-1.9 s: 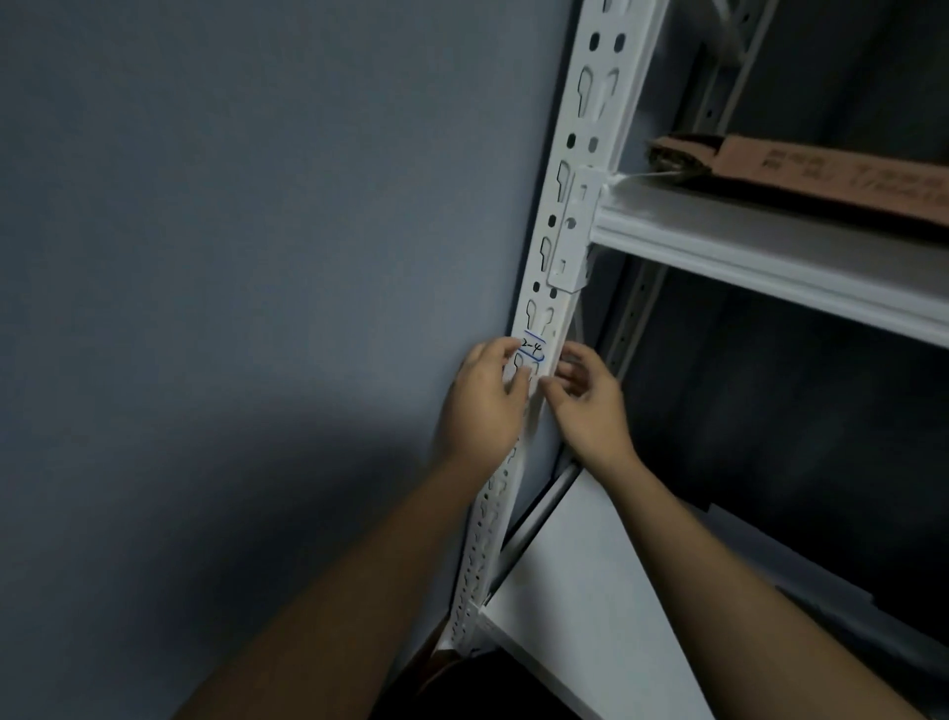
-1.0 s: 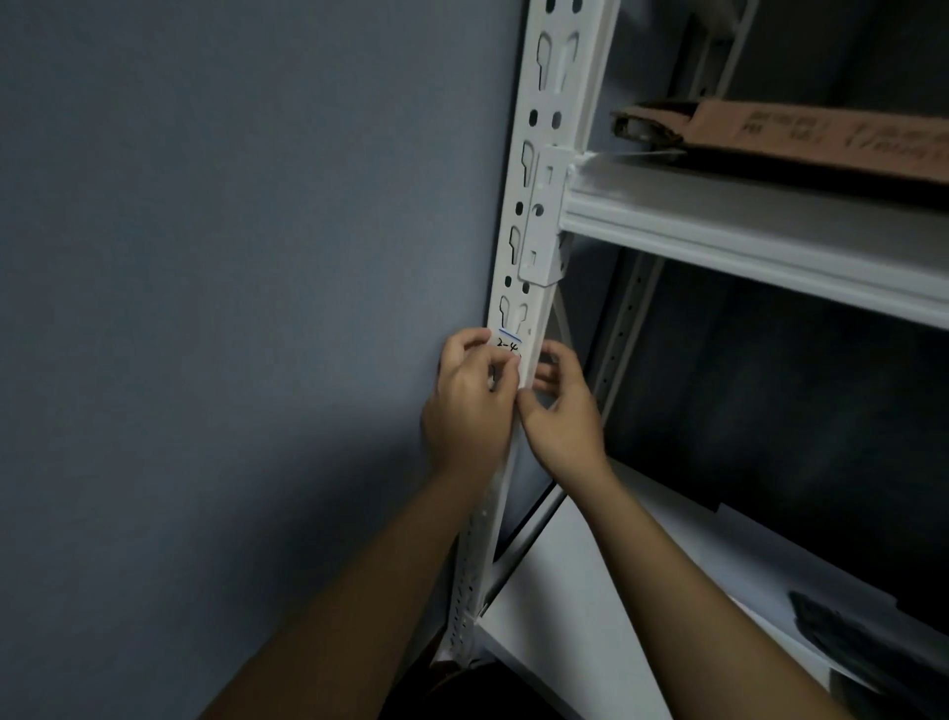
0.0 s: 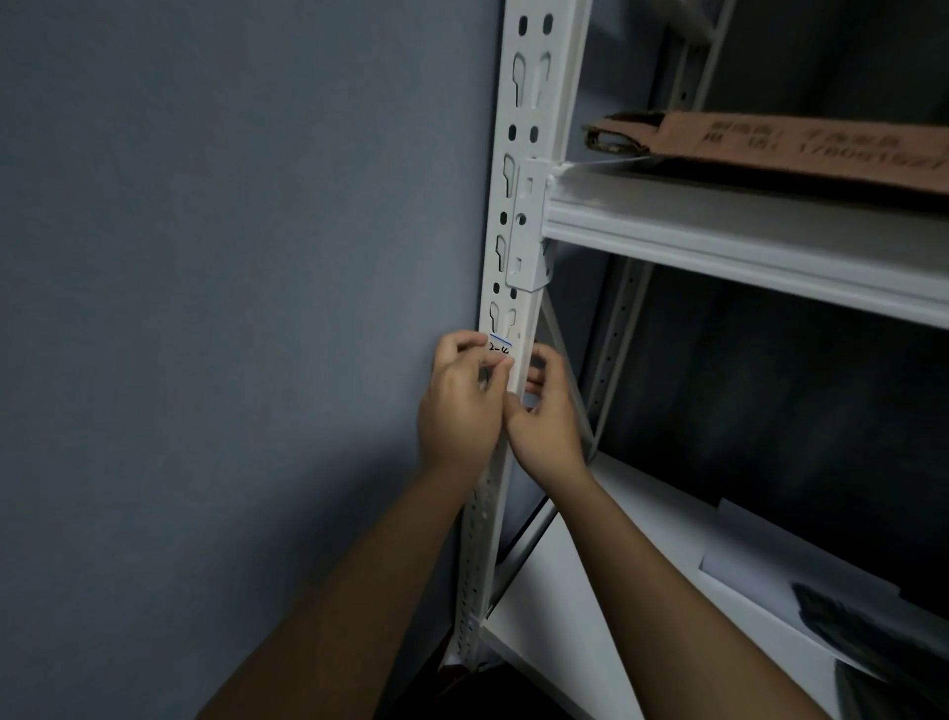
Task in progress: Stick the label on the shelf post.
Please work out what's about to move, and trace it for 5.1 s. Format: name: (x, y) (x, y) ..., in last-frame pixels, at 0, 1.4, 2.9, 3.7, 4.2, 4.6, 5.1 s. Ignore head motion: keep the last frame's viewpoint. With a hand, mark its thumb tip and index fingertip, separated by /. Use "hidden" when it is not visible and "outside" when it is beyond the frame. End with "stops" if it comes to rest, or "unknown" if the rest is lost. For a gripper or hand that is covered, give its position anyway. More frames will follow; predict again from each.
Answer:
left hand: (504, 360)/(503, 359) (500, 361)/(496, 357) (502, 391)/(487, 352) (508, 360)/(507, 364) (512, 362)/(506, 366) (514, 364)/(508, 366) (498, 362)/(495, 351)
right hand: (502, 376)/(520, 343) (499, 377)/(519, 342) (518, 396)/(517, 350) (514, 397)/(517, 347) (509, 393)/(519, 348) (508, 395)/(520, 348) (512, 401)/(520, 349)

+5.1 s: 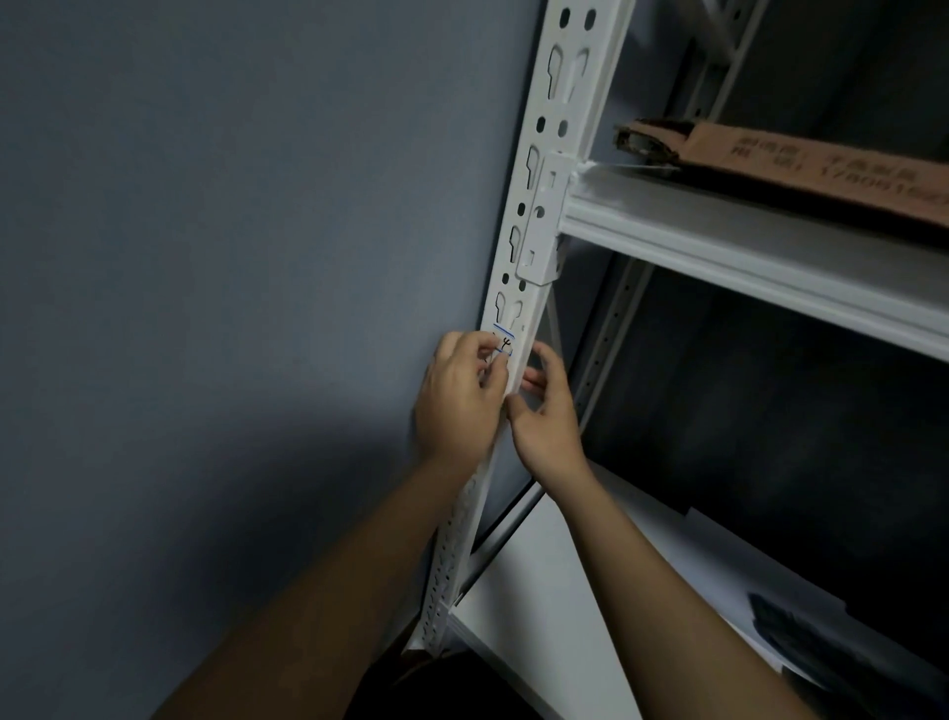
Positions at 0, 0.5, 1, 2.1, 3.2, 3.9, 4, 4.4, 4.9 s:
left hand: (499, 352)/(497, 341) (505, 351)/(505, 355) (514, 353)/(506, 358) (506, 368)/(504, 371) (502, 332)/(507, 323) (504, 330)/(505, 326) (501, 330)/(504, 326) (495, 321)/(501, 326) (483, 327)/(502, 326)
right hand: (508, 392)/(520, 342) (506, 394)/(523, 341) (502, 387)/(528, 342) (501, 396)/(522, 345) (508, 350)/(510, 348) (504, 351)/(509, 360) (502, 354)/(509, 360) (499, 351)/(503, 357) (492, 358)/(497, 362)

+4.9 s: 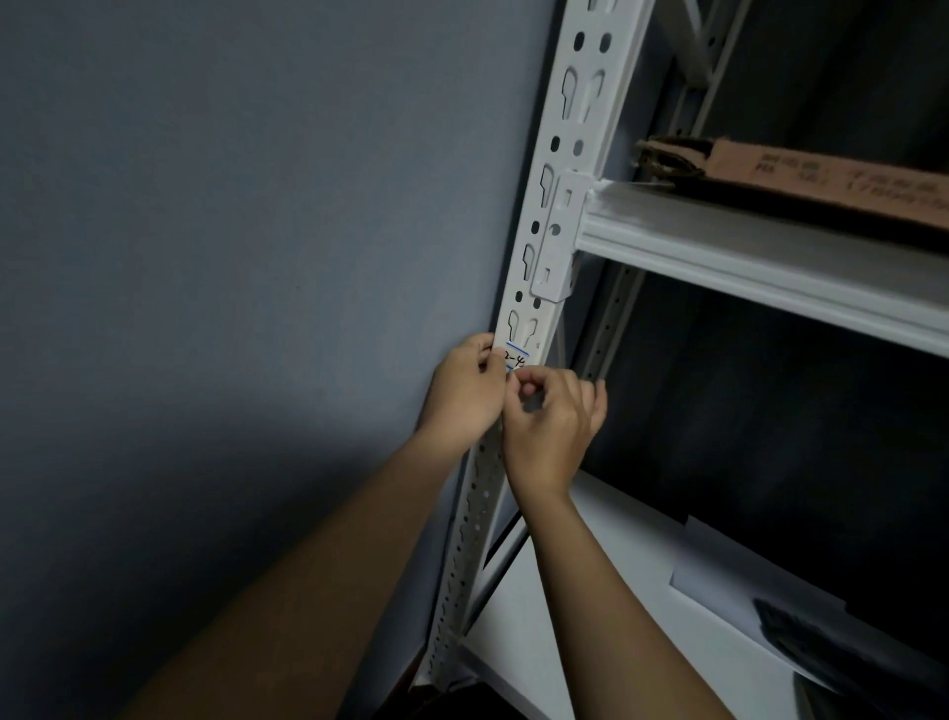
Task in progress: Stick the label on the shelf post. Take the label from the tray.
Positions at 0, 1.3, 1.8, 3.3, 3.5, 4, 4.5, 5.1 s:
small white and blue label scrap: (513, 370) (556, 374) (737, 350) hidden hidden hidden hidden hidden
left hand: (495, 346)/(515, 344) (547, 361)/(556, 362) (703, 345)/(754, 352) outside outside (657, 207)/(682, 190) (479, 378)/(493, 374) (505, 353)/(506, 338)
right hand: (505, 377)/(511, 381) (567, 379)/(567, 365) (746, 349)/(769, 328) outside outside (782, 320)/(776, 311) (536, 382)/(551, 342) (530, 363)/(528, 336)

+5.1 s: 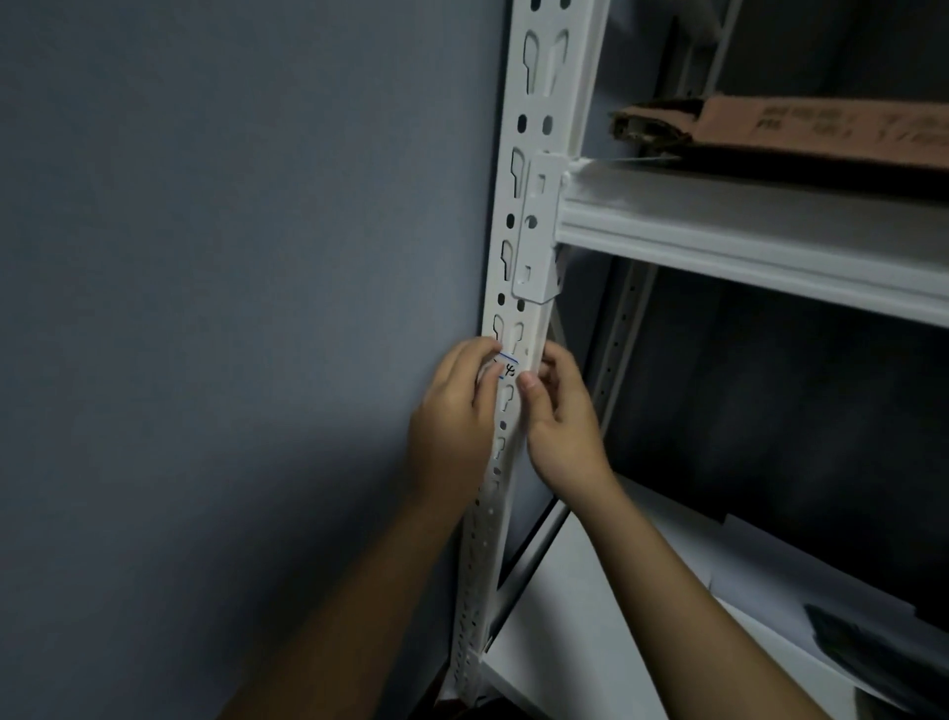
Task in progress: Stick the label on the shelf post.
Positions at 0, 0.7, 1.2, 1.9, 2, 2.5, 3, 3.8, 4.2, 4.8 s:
blue-edged label strip: hidden (508, 356) (508, 356) (508, 356) (508, 356) hidden hidden hidden (545, 376) (543, 360)
left hand: (492, 363)/(494, 345) (483, 358)/(492, 356) (481, 361)/(491, 355) (485, 364)/(479, 332) (484, 368)/(480, 335) (463, 367)/(479, 351) (482, 377)/(482, 338) (490, 392)/(482, 348) (490, 394)/(494, 352) (482, 380)/(489, 362)
right hand: (522, 371)/(518, 341) (523, 377)/(520, 344) (522, 377)/(523, 343) (521, 374)/(537, 332) (525, 360)/(538, 321) (505, 346)/(518, 363) (507, 322)/(509, 341) (615, 381)/(593, 368) (559, 371)/(551, 373) (536, 381)/(543, 361)

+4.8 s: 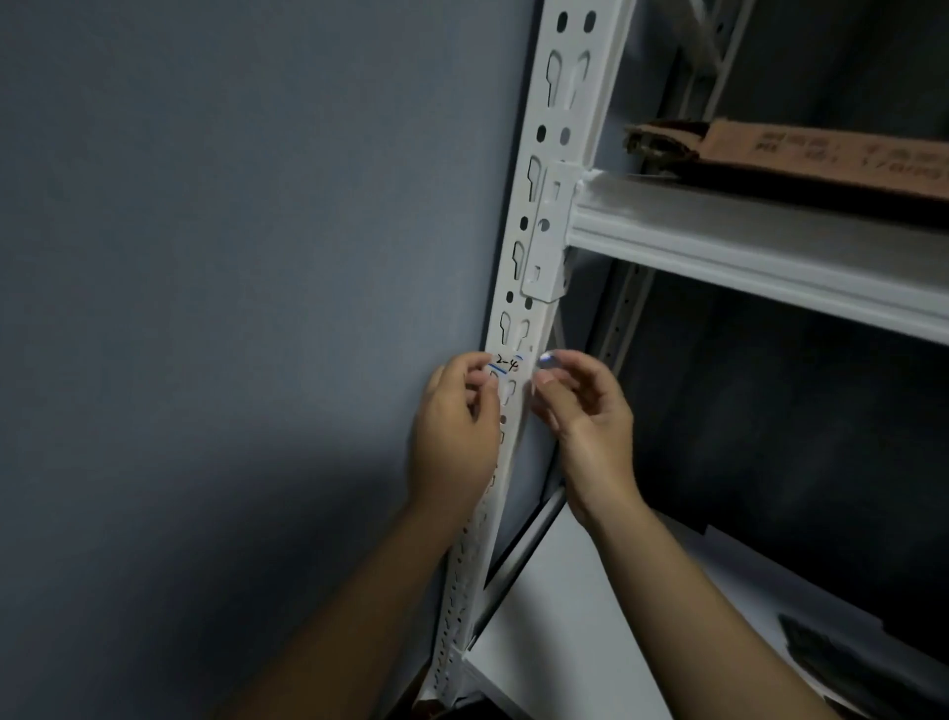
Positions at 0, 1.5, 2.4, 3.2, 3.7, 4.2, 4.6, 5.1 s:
left hand: (488, 373)/(495, 356) (512, 380)/(514, 386) (492, 371)/(492, 368) (487, 367)/(488, 369) (487, 363)/(494, 376) (492, 365)/(489, 370) (496, 365)/(491, 375) (510, 385)/(509, 397)

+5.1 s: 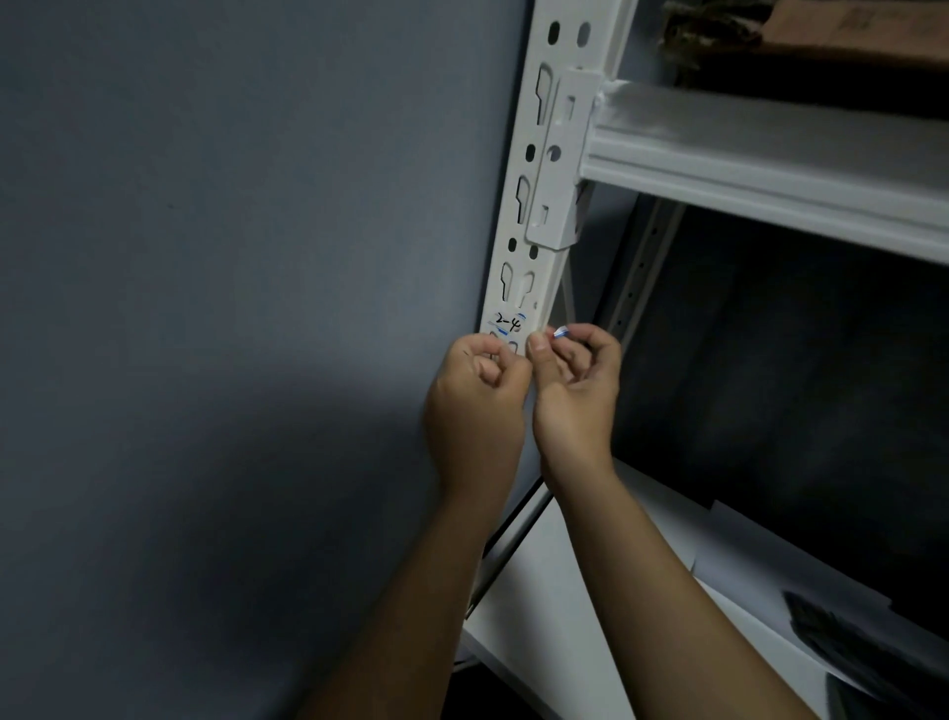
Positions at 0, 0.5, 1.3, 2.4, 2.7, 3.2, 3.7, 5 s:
blue-edged label strip: (560, 331) (534, 360) hidden hidden hidden hidden hidden hidden
left hand: (512, 348)/(509, 360) (500, 352)/(507, 355) (473, 333)/(484, 343) (491, 330)/(495, 332) (489, 332)/(492, 327) (489, 331)/(487, 323) (492, 333)/(500, 340) (489, 319)/(493, 332)
right hand: (533, 337)/(561, 326) (543, 353)/(540, 346) (541, 341)/(574, 321) (547, 343)/(548, 334) (547, 347)/(547, 339) stops

